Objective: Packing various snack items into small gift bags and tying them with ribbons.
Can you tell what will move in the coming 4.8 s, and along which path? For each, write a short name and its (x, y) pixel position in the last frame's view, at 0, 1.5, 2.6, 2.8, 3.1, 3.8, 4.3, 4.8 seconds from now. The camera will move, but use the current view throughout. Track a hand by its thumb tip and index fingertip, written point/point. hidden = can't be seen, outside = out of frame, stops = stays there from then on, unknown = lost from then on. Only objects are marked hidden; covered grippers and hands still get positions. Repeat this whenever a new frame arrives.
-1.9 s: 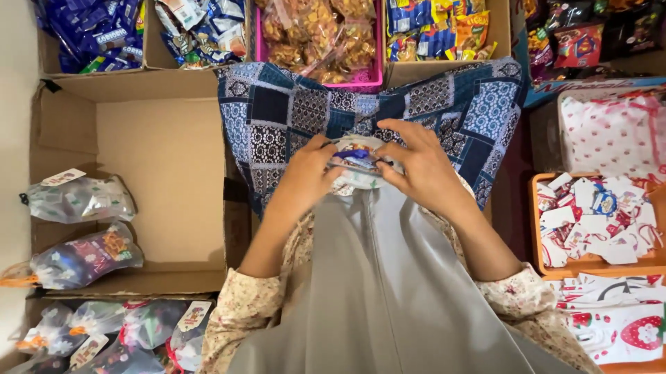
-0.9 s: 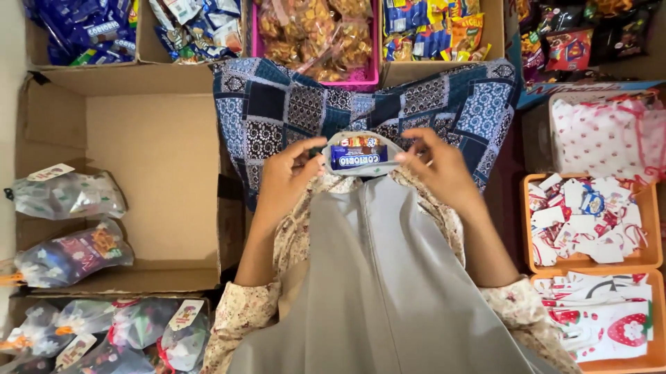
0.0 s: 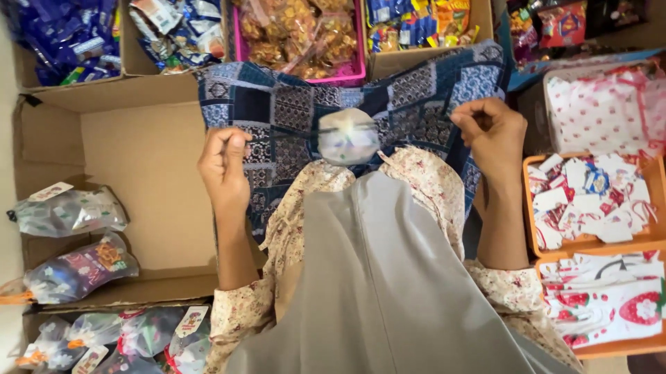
translucent gift bag with black drawstring: (348, 137) (425, 129) (374, 115) (371, 120) (362, 123) (350, 131) (351, 129) (348, 126)
blue and white gift tag: hidden hidden hidden hidden (405, 166) (373, 160) (391, 142) (380, 112)
left hand: (236, 132)/(247, 139) (424, 134)/(428, 140) (397, 136)/(403, 145) (396, 139)/(404, 148) (395, 147)/(399, 153) (363, 144)/(372, 153) (362, 143)/(366, 148) (364, 145)/(369, 137)
right hand: (454, 115)/(460, 111) (550, 196)/(573, 193) (446, 164)/(437, 161) (440, 163)/(438, 160) (423, 163)/(422, 155) (387, 148)/(390, 140) (404, 135)/(399, 126) (374, 132)/(363, 114)

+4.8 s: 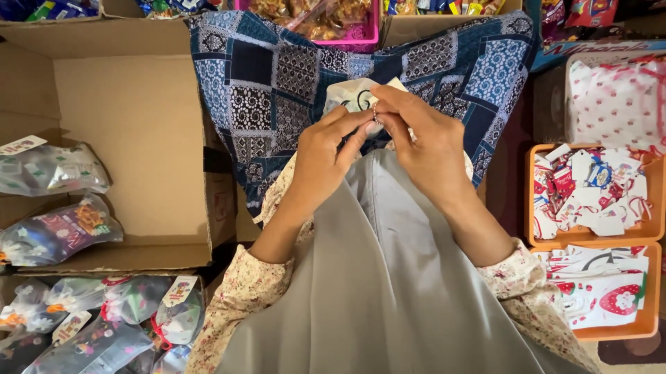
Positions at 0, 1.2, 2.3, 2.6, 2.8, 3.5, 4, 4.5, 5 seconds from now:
translucent gift bag with black drawstring: (354, 101) (371, 125) (365, 116) (367, 113) (363, 106) (363, 108) (368, 130) (308, 140) (251, 149)
blue and white gift tag: (393, 88) (382, 94) (381, 89) (381, 89) (380, 85) (389, 86) (342, 94) (292, 102) (237, 112)
left hand: (370, 125)/(377, 116) (386, 113)/(386, 103) (356, 135)/(363, 124) (352, 131)/(366, 106) (365, 133)/(367, 103) (281, 118)/(282, 137) (380, 109)/(371, 115) (372, 118)/(349, 83) (199, 107)/(183, 65)
right hand: (382, 111)/(373, 88) (396, 108)/(409, 54) (375, 119)/(361, 107) (394, 87)/(387, 89) (376, 113)/(374, 122) (429, 62)/(422, 63) (381, 123)/(385, 115) (322, 120)/(328, 124) (258, 145)/(223, 116)

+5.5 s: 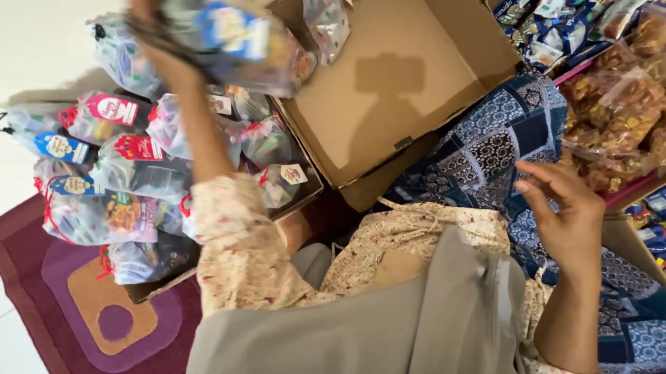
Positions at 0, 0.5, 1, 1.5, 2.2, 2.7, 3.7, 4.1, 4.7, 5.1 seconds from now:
translucent gift bag with black drawstring: (245, 50) (190, 61) (206, 65) hidden hidden hidden hidden hidden hidden hidden
blue and white gift tag: (233, 30) (165, 33) hidden hidden hidden hidden hidden hidden hidden hidden
pink-patterned gift bag with red drawstring: outside outside outside outside outside outside outside (640, 276) outside (651, 259)
left hand: (139, 22)/outside (110, 49)/(91, 12) (265, 25)/outside (541, 187)/(592, 155) (562, 199)/(588, 169) (621, 277)/(646, 248) (643, 311)/(665, 281) (605, 256)/(622, 251) outside (623, 288)/(656, 295)
right hand: (517, 185)/(522, 161) (507, 186)/(509, 167) (503, 195)/(503, 178) (633, 293)/(644, 284) outside outside (662, 310)/outside (635, 284)/(643, 300) (638, 279)/(629, 274) (573, 267)/(568, 256)

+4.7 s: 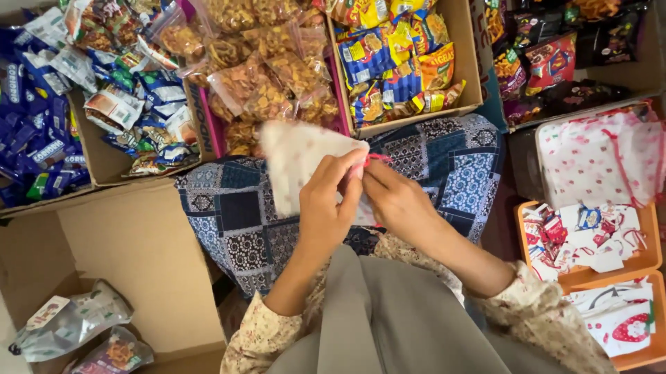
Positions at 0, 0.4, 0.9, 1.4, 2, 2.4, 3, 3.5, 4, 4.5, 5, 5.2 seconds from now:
pink-patterned gift bag with red drawstring: (310, 166) (359, 154) (390, 134) (420, 145) (414, 150) (427, 146) (583, 70) outside outside (440, 126) (335, 137) (321, 130)
purple and black snack packet: hidden hidden hidden hidden hidden hidden outside outside outside (479, 197) (386, 178) (368, 172)
left hand: (359, 169)/(368, 150) (370, 202)/(380, 188) (381, 195)/(379, 177) (389, 209)/(403, 213) (403, 180)/(412, 189) (401, 149)/(415, 134) (439, 100)/(477, 61) outside (553, 43)/outside (389, 148)/(412, 122) (343, 188)/(367, 162) (349, 187)/(378, 165)
right hand: (366, 185)/(361, 186) (367, 181)/(355, 182) (365, 173)/(356, 171) (393, 182)/(388, 178) (372, 168)/(372, 162) (385, 158)/(389, 150) (560, 98)/(553, 95) outside outside (483, 208)/(492, 171) (402, 170)/(412, 149) (382, 165)/(393, 151)

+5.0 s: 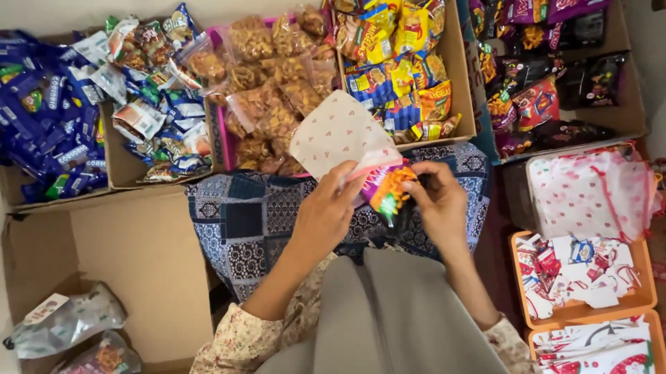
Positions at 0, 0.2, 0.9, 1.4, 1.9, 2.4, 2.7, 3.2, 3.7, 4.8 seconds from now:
pink-patterned gift bag with red drawstring: (341, 140) (331, 134) (312, 162) (330, 189) (325, 193) (320, 195) (342, 168) (370, 61) (373, 51) (336, 158)
purple and black snack packet: (385, 187) (369, 178) (340, 176) (343, 196) (327, 192) (315, 189) (332, 142) (377, 18) (377, 8) hidden
blue and yellow Migelas noodle packet: (370, 85) (370, 85) (370, 85) (370, 85) (370, 85) (370, 85) (370, 85) (370, 85) hidden (352, 163)
left hand: (344, 197)/(368, 172) (349, 195)/(378, 175) (350, 197)/(369, 172) (350, 213)/(369, 196) (327, 214)/(345, 201) (331, 224)/(347, 217) (318, 179)/(332, 158) (347, 75)/(354, 38) (352, 72)/(354, 35) (323, 180)/(330, 138)
right hand: (401, 184)/(411, 165) (382, 178)/(393, 164) (362, 200)/(366, 183) (371, 218)/(361, 209) (341, 218)/(338, 209) (339, 221)/(338, 219) (342, 192)/(330, 179) (386, 69)/(394, 47) (373, 71)/(376, 68) (361, 171)/(366, 175)

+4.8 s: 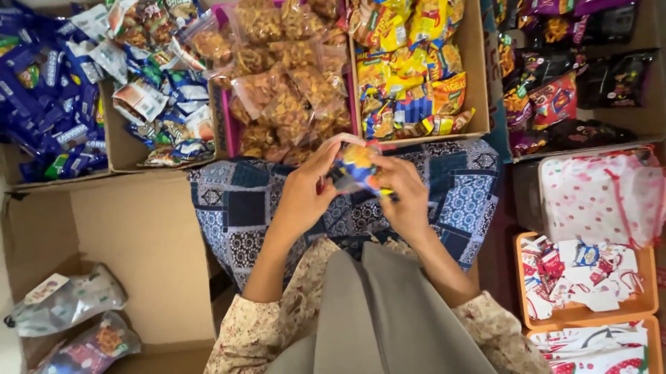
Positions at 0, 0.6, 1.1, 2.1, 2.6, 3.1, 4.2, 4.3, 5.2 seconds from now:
pink-patterned gift bag with red drawstring: (346, 164) (298, 170) (296, 167) (139, 194) (81, 231) (94, 240) (340, 210) (343, 209) (344, 201)
purple and black snack packet: hidden hidden hidden (146, 196) (88, 238) (101, 248) hidden hidden hidden
blue and yellow Migelas noodle packet: (361, 169) hidden hidden (203, 159) (142, 193) (160, 203) hidden hidden hidden
small blue and white snack packet: hidden hidden hidden hidden (148, 163) (185, 147) (341, 208) (340, 208) (332, 208)
left hand: (330, 186)/(340, 143) (305, 199)/(327, 167) (285, 200)/(305, 167) (129, 218)/(126, 203) (74, 261)/(43, 232) (89, 274)/(60, 243) (325, 221)/(338, 189) (322, 222)/(338, 187) (316, 220)/(330, 183)
right hand: (370, 179)/(375, 184) (316, 191)/(311, 181) (310, 190)/(300, 185) (160, 167)/(135, 176) (170, 160)/(139, 155) (194, 155)/(184, 144) (368, 202)/(357, 205) (362, 201)/(350, 204) (337, 196)/(328, 190)

